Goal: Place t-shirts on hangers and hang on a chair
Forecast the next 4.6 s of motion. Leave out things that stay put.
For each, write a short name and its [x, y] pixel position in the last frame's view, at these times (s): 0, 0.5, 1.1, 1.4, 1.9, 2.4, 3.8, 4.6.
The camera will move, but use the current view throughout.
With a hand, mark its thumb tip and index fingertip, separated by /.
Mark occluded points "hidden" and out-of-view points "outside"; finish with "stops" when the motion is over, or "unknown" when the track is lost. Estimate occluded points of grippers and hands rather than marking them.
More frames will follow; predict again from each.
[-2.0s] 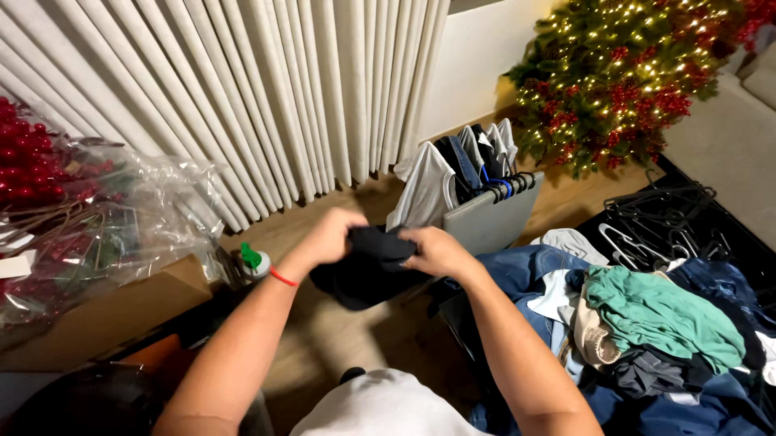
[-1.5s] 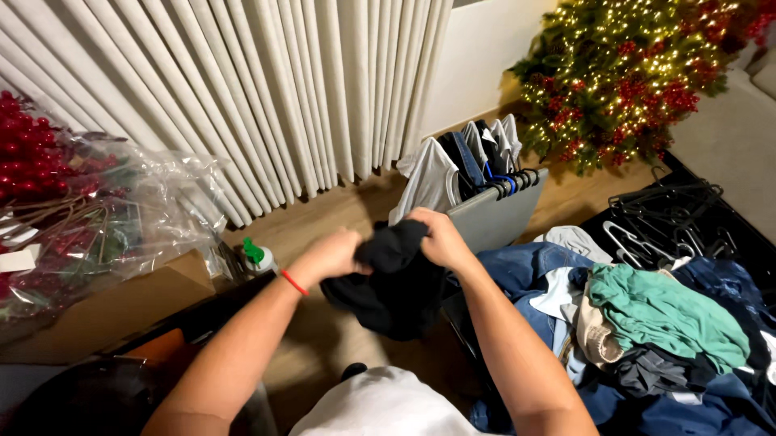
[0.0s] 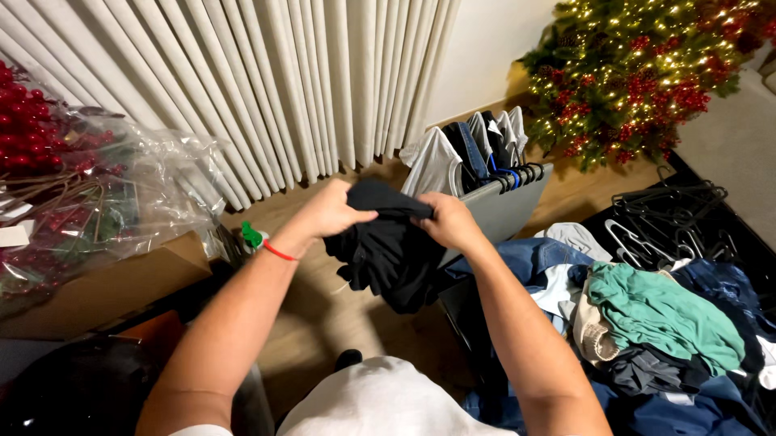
black t-shirt: [386, 246] [370, 239] [371, 245] [368, 234] [379, 242] [381, 261] [402, 237] [403, 249]
left hand: [379, 220]/[370, 212] [368, 220]/[354, 211] [369, 227]/[361, 208] [372, 214]/[368, 206] [373, 234]/[380, 206] [367, 211]/[353, 190] [389, 227]/[383, 222] [371, 228]/[380, 219]
right hand: [412, 225]/[414, 217] [408, 220]/[407, 214] [404, 242]/[400, 229] [398, 215]/[398, 210] [392, 245]/[397, 231] [403, 215]/[401, 212] [405, 228]/[410, 222] [419, 223]/[415, 223]

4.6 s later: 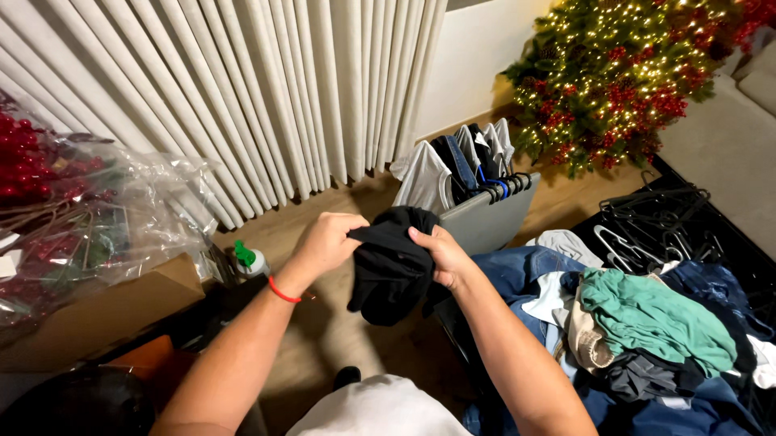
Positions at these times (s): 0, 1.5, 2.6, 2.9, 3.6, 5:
black t-shirt: [394, 263] [389, 247] [383, 234] [393, 229] [398, 261] [357, 268]
left hand: [361, 243]/[370, 234] [349, 219]/[352, 230] [316, 142]/[337, 152] [325, 141]/[349, 148] [398, 240]/[388, 218] [375, 200]/[374, 198]
right hand: [409, 236]/[406, 237] [411, 211]/[411, 214] [394, 245]/[416, 188] [409, 242]/[426, 192] [423, 198]/[414, 206] [380, 245]/[387, 250]

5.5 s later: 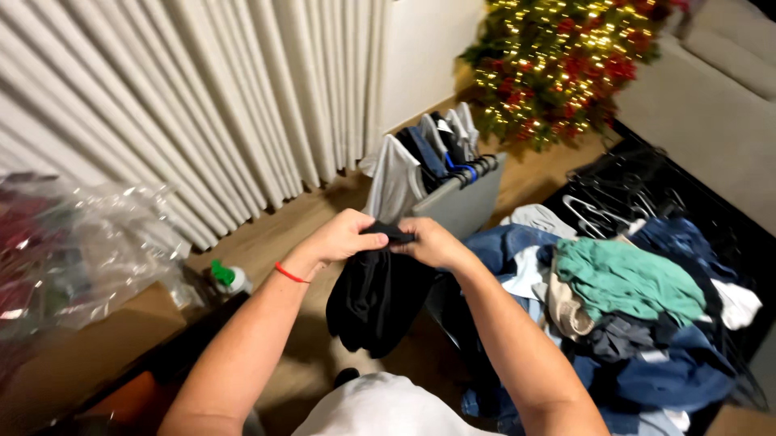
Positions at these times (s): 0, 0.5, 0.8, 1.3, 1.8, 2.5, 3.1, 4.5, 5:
black t-shirt: [376, 291] [403, 272] [408, 279] [401, 275] [402, 243] [384, 258] [407, 282] outside outside
left hand: [386, 244]/[376, 248] [404, 257]/[400, 255] [414, 259]/[408, 259] [401, 230]/[403, 230] [305, 168]/[309, 174] [366, 190]/[371, 189] [397, 258]/[397, 248] outside outside
right hand: [393, 252]/[397, 245] [431, 242]/[423, 231] [421, 256]/[422, 253] [433, 243]/[421, 228] [431, 236]/[430, 223] [394, 299]/[397, 281] [415, 268]/[425, 257] outside outside

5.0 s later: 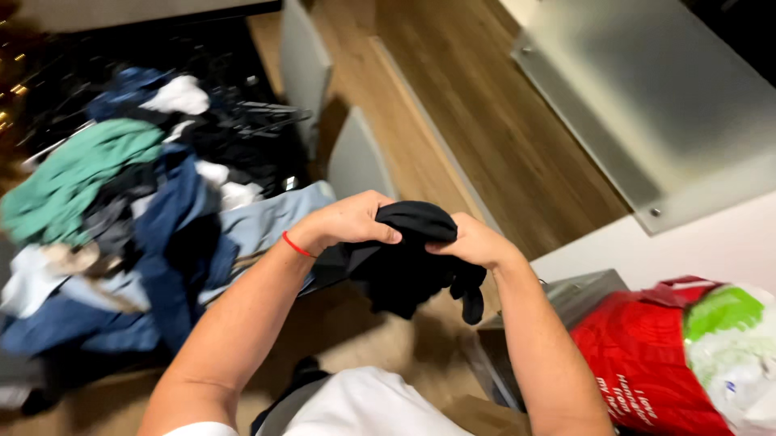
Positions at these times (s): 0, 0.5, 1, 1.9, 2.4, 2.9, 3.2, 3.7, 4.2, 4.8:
black t-shirt: [410, 254] [470, 184] [475, 98] outside [318, 19] [314, 3] [318, 1] outside outside outside
black plastic hanger: hidden hidden hidden [267, 83] [251, 101] [257, 99] [252, 62] outside outside outside
left hand: [399, 239]/[398, 234] [482, 158]/[485, 130] [469, 79]/[467, 67] [278, 89]/[266, 91] [251, 109]/[248, 113] [253, 108]/[253, 111] [263, 78]/[265, 79] outside outside outside
right hand: [425, 256]/[426, 245] [486, 168]/[482, 161] [475, 80]/[473, 84] outside outside outside outside outside outside outside

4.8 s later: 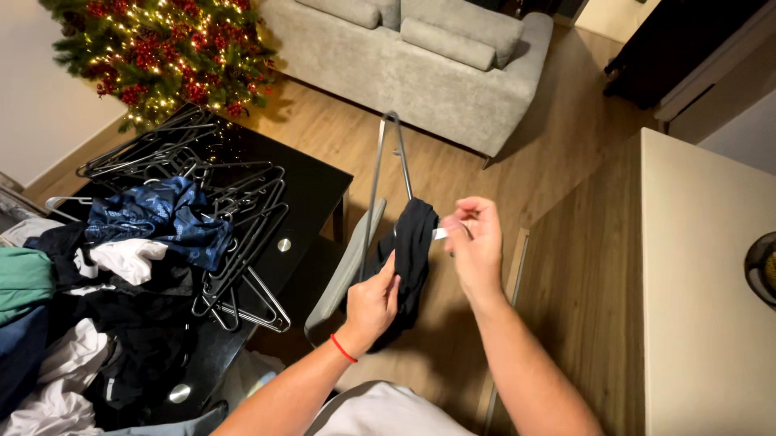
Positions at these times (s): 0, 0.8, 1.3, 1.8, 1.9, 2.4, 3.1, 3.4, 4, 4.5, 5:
black t-shirt: [406, 260] [406, 269] [396, 281] [389, 276] [391, 281] [413, 262] [377, 292] [376, 288] [357, 266] [399, 268] [372, 269]
black plastic hanger: [390, 220] [387, 233] [400, 229] [398, 234] [403, 233] [399, 234] [362, 265] [354, 275] [372, 247] [379, 246] [370, 241]
left hand: [393, 281]/[396, 253] [419, 271]/[404, 266] [363, 271]/[385, 274] [357, 287]/[363, 278] [370, 290]/[375, 289] [397, 269]/[391, 237] [370, 250]/[379, 255] [372, 268]/[384, 271] [284, 229]/[279, 230] [363, 272]/[350, 225] [311, 250]/[292, 237]
right hand: [438, 221]/[453, 213] [431, 239]/[430, 259] [457, 222]/[449, 248] [467, 222]/[457, 251] [472, 224]/[461, 252] [464, 245]/[448, 253] [405, 273]/[420, 285] [391, 283]/[399, 288] [441, 256]/[446, 282] [418, 242]/[432, 272] [438, 284]/[442, 262]

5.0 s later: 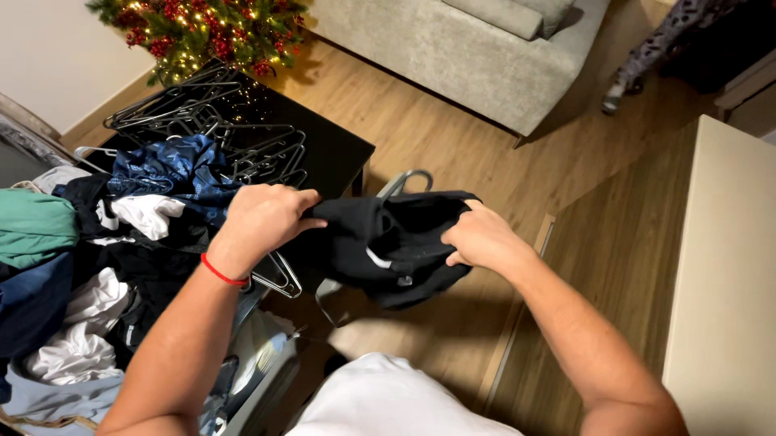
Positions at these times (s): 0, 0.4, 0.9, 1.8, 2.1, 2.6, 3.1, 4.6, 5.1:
black t-shirt: [382, 245] [375, 241] [371, 230] [369, 235] [376, 238] [357, 236] [305, 223] [271, 170] [216, 356]
black plastic hanger: [382, 216] [374, 200] [374, 203] [360, 189] [373, 218] [337, 193] [279, 171] [318, 53] [141, 320]
left hand: [320, 220]/[301, 205] [305, 208]/[293, 193] [301, 214]/[295, 190] [299, 213]/[286, 191] [311, 236]/[302, 214] [254, 207]/[254, 193] [181, 248]/[205, 251] [123, 389]/[110, 388] outside
right hand: [449, 266]/[456, 244] [447, 253]/[455, 243] [459, 223]/[468, 213] [490, 175]/[481, 169] [488, 164]/[481, 137] [448, 201]/[449, 205] [400, 189]/[411, 188] [424, 126]/[427, 153] [287, 208]/[287, 206]

